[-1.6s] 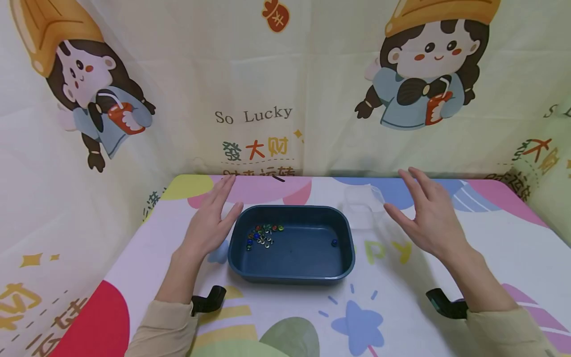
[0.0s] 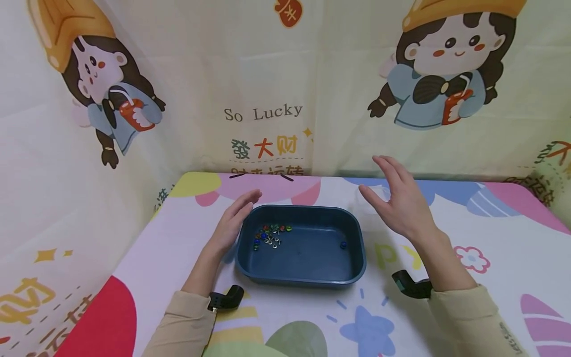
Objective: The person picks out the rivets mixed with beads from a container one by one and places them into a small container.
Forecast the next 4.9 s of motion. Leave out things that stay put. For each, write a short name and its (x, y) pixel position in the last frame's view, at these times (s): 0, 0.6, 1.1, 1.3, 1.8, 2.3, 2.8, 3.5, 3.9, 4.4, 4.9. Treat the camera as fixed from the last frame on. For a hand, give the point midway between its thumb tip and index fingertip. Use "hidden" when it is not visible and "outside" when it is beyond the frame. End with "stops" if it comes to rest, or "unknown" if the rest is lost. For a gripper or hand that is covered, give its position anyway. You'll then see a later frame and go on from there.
right hand: (369, 174) (361, 173) (348, 180) (346, 183) (329, 181) (319, 178) (306, 173) (283, 188) (274, 204) (271, 221) (273, 235)

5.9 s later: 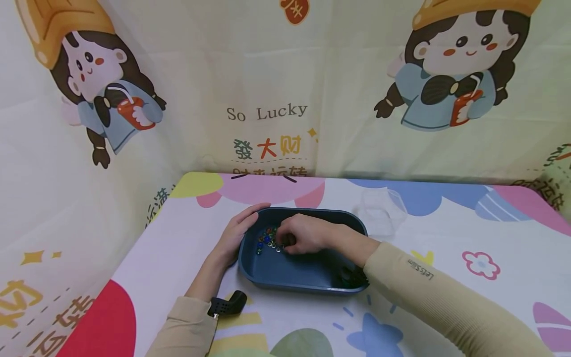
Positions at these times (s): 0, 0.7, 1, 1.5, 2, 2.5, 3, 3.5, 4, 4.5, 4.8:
small silver rivet: hidden (282, 244) (282, 240) (285, 229) (289, 221) (297, 210) (306, 200) (331, 189) (349, 188) (373, 185) (378, 188)
right hand: (280, 251) (282, 251) (282, 246) (286, 232) (290, 224) (297, 213) (307, 203) (333, 191) (350, 188) (374, 184) (379, 188)

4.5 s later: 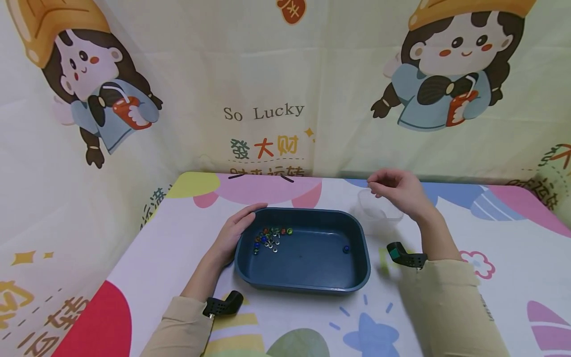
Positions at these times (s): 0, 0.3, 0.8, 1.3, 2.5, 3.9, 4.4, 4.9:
small silver rivet: (369, 184) (374, 188) (377, 200) (377, 213) hidden hidden hidden hidden
right hand: (370, 184) (375, 188) (381, 191) (380, 188) (343, 190) (292, 213) (285, 221) (281, 222)

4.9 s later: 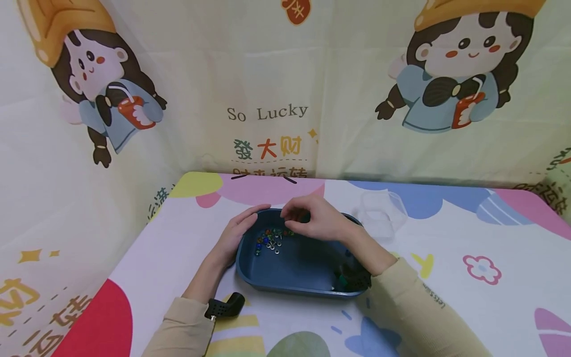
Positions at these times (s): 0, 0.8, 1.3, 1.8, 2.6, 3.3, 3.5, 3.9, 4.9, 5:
small silver rivet: (277, 251) (277, 251) (277, 251) (277, 251) hidden hidden hidden (279, 238) (292, 214) (293, 212)
right hand: (283, 223) (276, 241) (274, 251) (275, 256) (277, 257) (277, 254) (277, 253) (278, 241) (293, 216) (294, 215)

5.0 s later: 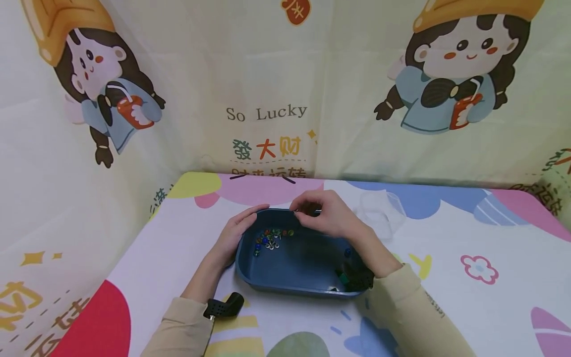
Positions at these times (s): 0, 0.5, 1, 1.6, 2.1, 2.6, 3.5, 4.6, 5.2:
small silver rivet: (293, 212) (300, 203) (316, 199) (338, 194) (353, 194) (368, 195) (368, 198) hidden (375, 225)
right hand: (293, 216) (300, 207) (316, 200) (338, 195) (354, 194) (369, 195) (371, 199) (358, 190) (339, 190)

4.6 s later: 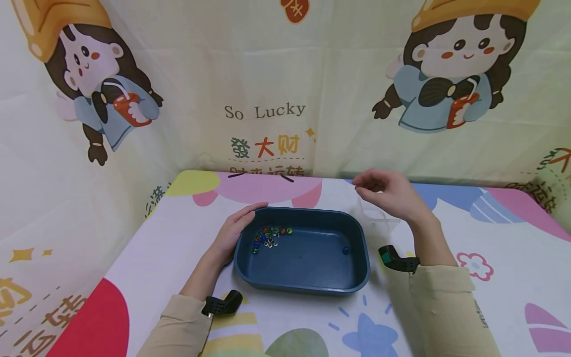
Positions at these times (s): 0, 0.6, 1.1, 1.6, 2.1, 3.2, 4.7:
right hand: (357, 188) (338, 189) (322, 196) (307, 206) (290, 217) (278, 226) (274, 250)

